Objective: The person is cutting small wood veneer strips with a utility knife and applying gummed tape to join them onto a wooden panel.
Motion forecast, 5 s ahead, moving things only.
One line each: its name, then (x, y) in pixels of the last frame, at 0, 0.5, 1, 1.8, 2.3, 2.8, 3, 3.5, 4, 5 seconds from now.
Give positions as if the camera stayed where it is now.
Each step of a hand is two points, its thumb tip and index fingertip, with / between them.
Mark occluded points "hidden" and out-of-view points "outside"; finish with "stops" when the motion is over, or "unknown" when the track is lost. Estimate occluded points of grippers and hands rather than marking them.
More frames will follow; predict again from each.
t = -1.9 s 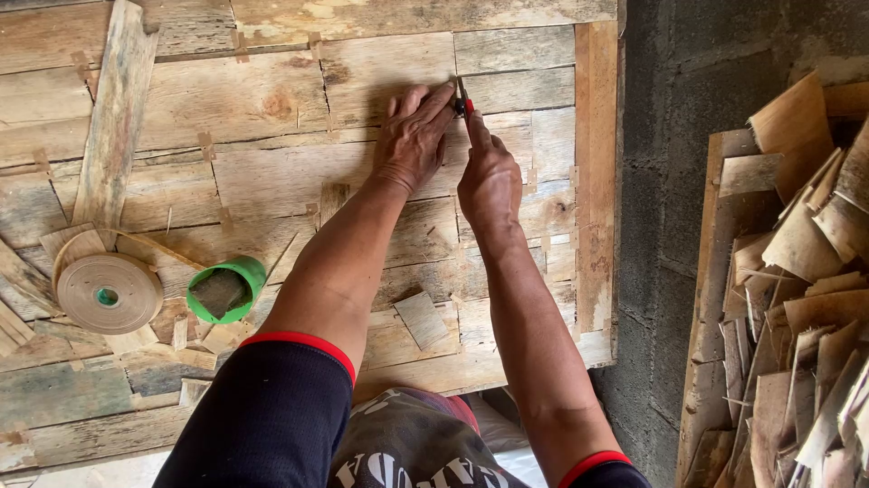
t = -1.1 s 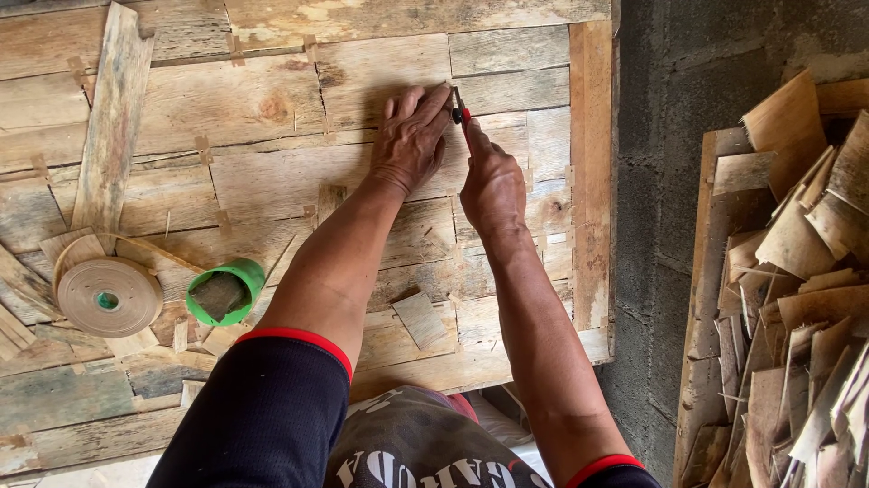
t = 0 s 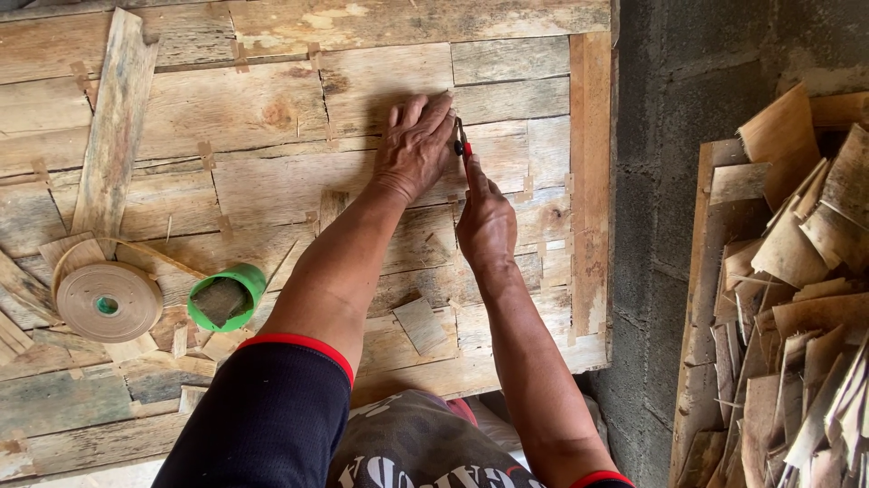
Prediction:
red utility knife: (464, 146) (464, 144) (463, 144) (464, 148) (482, 192) (505, 257) (507, 252) (517, 255) (521, 252) (436, 276)
grey-green rectangular veneer strip: (512, 100) (512, 100) (512, 100) (512, 100) (512, 100) (512, 100) (512, 100) (536, 93) (498, 116) (334, 245)
left hand: (443, 147)/(451, 113) (443, 145)/(449, 119) (439, 146)/(448, 120) (445, 142)/(450, 112) (446, 134)/(451, 107) (437, 109)/(434, 57) (448, 109)/(425, 56) (472, 101)/(446, 74) (426, 72)/(426, 52) (392, 238)/(387, 232)
right hand: (481, 202)/(475, 154) (479, 194)/(477, 152) (474, 191)/(473, 151) (474, 193)/(475, 155) (494, 218)/(502, 192) (507, 280)/(519, 262) (507, 276)/(519, 260) (518, 278)/(529, 264) (523, 275)/(532, 258) (447, 294)/(448, 267)

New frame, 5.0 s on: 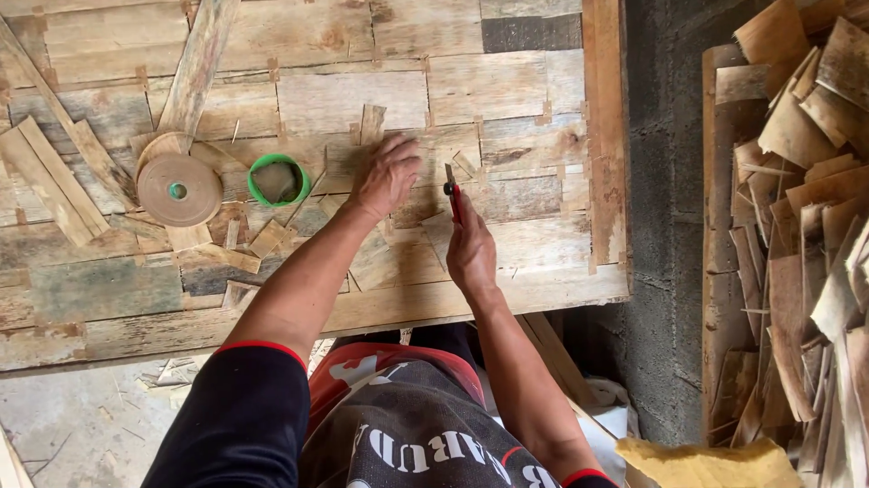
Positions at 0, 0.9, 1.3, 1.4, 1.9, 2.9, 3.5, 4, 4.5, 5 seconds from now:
red utility knife: (455, 201) (399, 154) (393, 151) (391, 151) (401, 161) (399, 174) (402, 179) (439, 231) (462, 258) (462, 258)
grey-green rectangular veneer strip: (364, 163) (359, 165) (358, 164) (359, 164) (359, 162) (360, 162) (363, 157) (362, 154) (403, 200) (421, 232)
left hand: (415, 177)/(411, 171) (411, 168)/(424, 154) (408, 168)/(424, 152) (408, 168)/(424, 148) (410, 164)/(424, 149) (424, 155)/(418, 154) (426, 159)/(420, 165) (414, 157)/(423, 134) (450, 225)/(462, 176) (395, 210)/(359, 176)
right hand: (465, 221)/(466, 190) (447, 208)/(447, 166) (457, 203)/(445, 160) (457, 200)/(443, 160) (461, 216)/(448, 170) (457, 233)/(444, 186) (454, 231)/(445, 189) (466, 251)/(469, 245) (485, 205)/(486, 204) (483, 214)/(479, 234)

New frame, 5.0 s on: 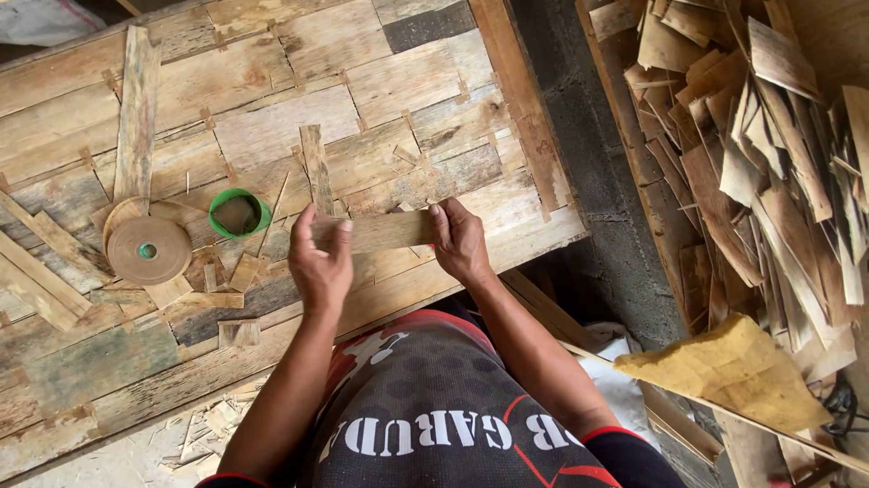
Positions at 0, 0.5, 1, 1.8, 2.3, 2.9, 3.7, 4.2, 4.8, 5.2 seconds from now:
grey-green rectangular veneer strip: (380, 232) (379, 244) (355, 245) (342, 242) (346, 243) (331, 255) (324, 265) (339, 276) (338, 281) (319, 280)
left hand: (354, 223)/(313, 201) (329, 231)/(328, 225) (299, 241)/(290, 235) (287, 265)/(292, 264) (288, 273)/(292, 273) (277, 284)/(281, 283) (266, 295)/(271, 293) (290, 294)/(298, 290) (288, 296)/(293, 295) (271, 307)/(282, 305)
right hand: (432, 205)/(435, 225) (417, 216)/(424, 243) (407, 229)/(412, 245) (397, 205)/(412, 221) (408, 196)/(407, 213) (378, 221)/(395, 231) (402, 209)/(388, 231) (394, 260)/(381, 262) (389, 229)/(385, 244) (375, 221)/(390, 228)

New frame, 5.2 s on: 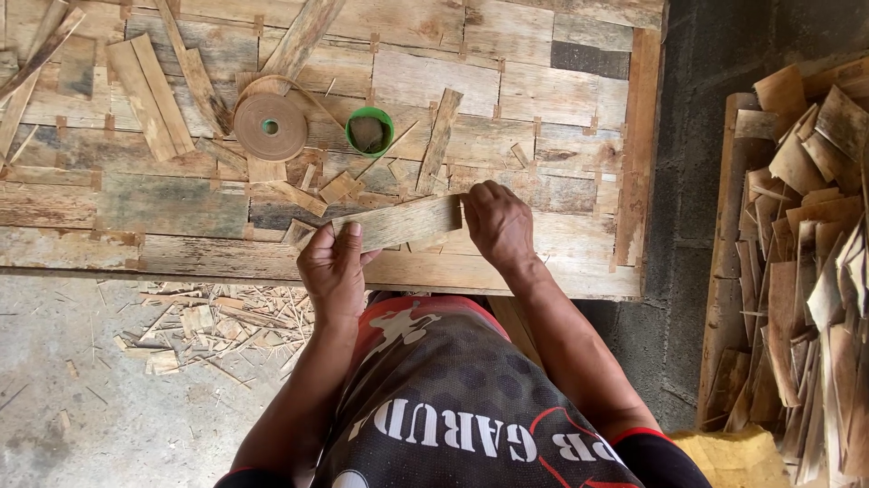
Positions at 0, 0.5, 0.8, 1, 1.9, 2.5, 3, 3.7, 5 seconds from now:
grey-green rectangular veneer strip: (399, 222) (360, 195) (378, 188) (415, 195) (547, 96) (576, 51) (570, 50) (560, 64) (563, 57)
left hand: (354, 224)/(362, 227) (309, 198)/(315, 204) (323, 186)/(331, 189) (364, 184)/(371, 188) (504, 85)/(507, 90) (504, 88)/(517, 74) (508, 81)/(519, 64) stops
right hand: (467, 195)/(474, 207) (391, 256)/(386, 254) (448, 196)/(447, 178) (499, 178)/(479, 154) (570, 116)/(571, 117) (599, 62)/(603, 65) (592, 59)/(599, 62) (583, 82)/(599, 72) (600, 64)/(602, 55)

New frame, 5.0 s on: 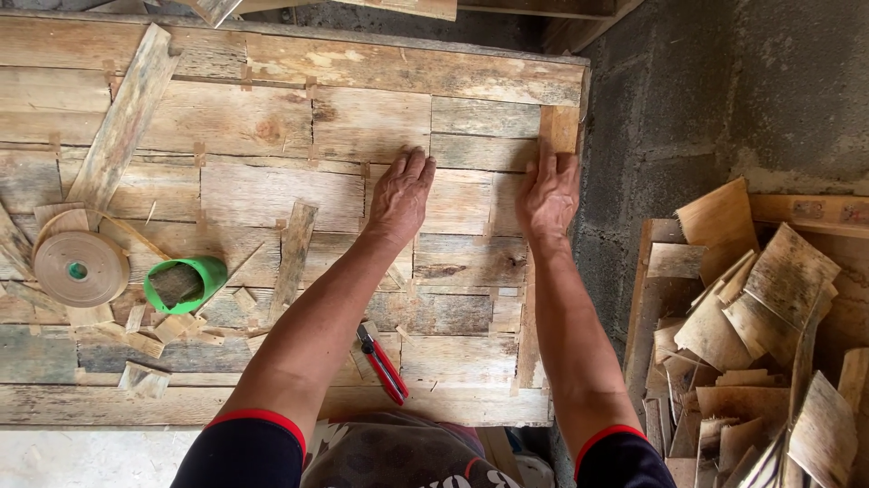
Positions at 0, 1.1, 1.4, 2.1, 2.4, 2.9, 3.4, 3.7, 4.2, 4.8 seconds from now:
left hand: (417, 182)/(429, 157) (417, 180)/(429, 154) (417, 179)/(427, 156) (423, 178)/(433, 148) (421, 177)/(433, 149) (420, 193)/(433, 160) (368, 370)/(367, 368) (218, 382)/(212, 380) (220, 323)/(225, 325) (237, 303)/(236, 302)
right hand: (534, 160)/(542, 140) (454, 136)/(455, 93) (454, 136)/(455, 94) (451, 132)/(453, 96) (461, 129)/(462, 93) (486, 270)/(496, 244) (452, 370)/(452, 346) (398, 374)/(400, 350) (320, 396)/(318, 374) (295, 386)/(290, 364)

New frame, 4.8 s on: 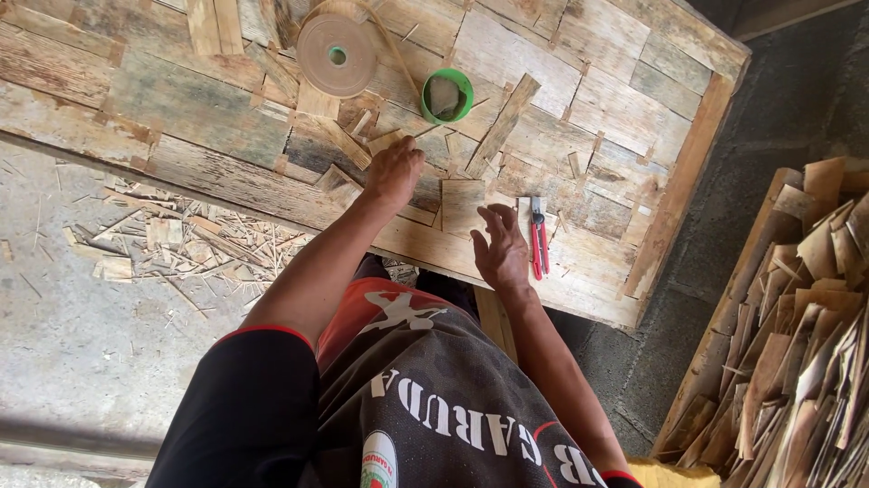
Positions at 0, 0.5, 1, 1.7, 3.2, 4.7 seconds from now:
small squarish tan veneer piece: (462, 203) (462, 203) (465, 201) (498, 141) hidden hidden
left hand: (417, 159)/(411, 160) (404, 161)/(410, 168) (401, 167)/(404, 159) (427, 169)/(427, 173) (453, 94)/(425, 73) (449, 82)/(448, 55)
right hand: (474, 233)/(481, 211) (460, 213)/(513, 182) (467, 211)/(491, 207) (466, 176)/(463, 175) (465, 104)/(479, 96) (482, 102)/(488, 88)

